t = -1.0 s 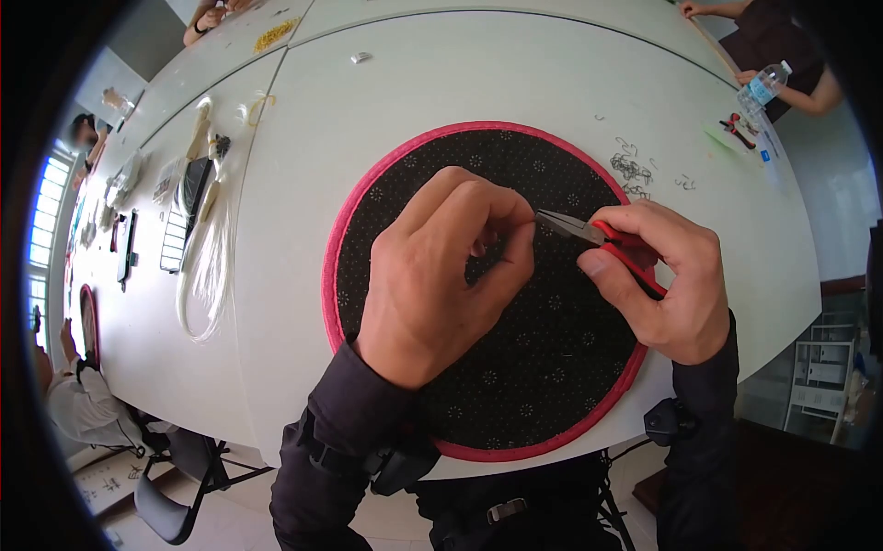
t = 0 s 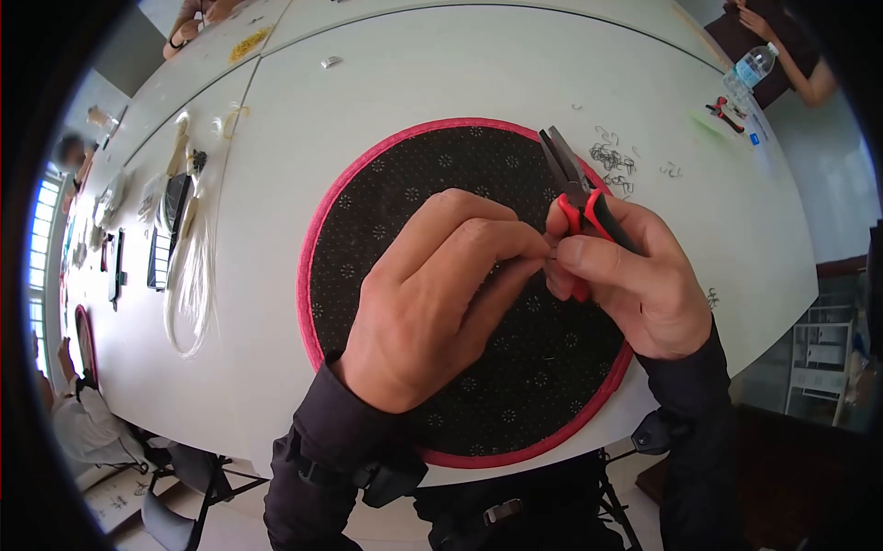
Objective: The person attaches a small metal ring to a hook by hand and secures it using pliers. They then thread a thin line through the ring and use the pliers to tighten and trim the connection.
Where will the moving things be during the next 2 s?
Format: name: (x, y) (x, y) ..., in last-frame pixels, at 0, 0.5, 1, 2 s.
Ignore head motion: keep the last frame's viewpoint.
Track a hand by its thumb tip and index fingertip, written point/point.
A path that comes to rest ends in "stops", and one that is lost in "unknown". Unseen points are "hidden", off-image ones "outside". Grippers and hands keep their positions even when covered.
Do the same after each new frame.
red and black pliers: (581, 204) (598, 200) (615, 230) (629, 271)
left hand: (522, 269)/(528, 248) (517, 279)/(522, 262) (518, 289)/(519, 265) (516, 289)/(523, 264)
right hand: (572, 238)/(548, 235) (571, 256)/(564, 226) (566, 266)/(581, 224) (572, 272)/(587, 234)

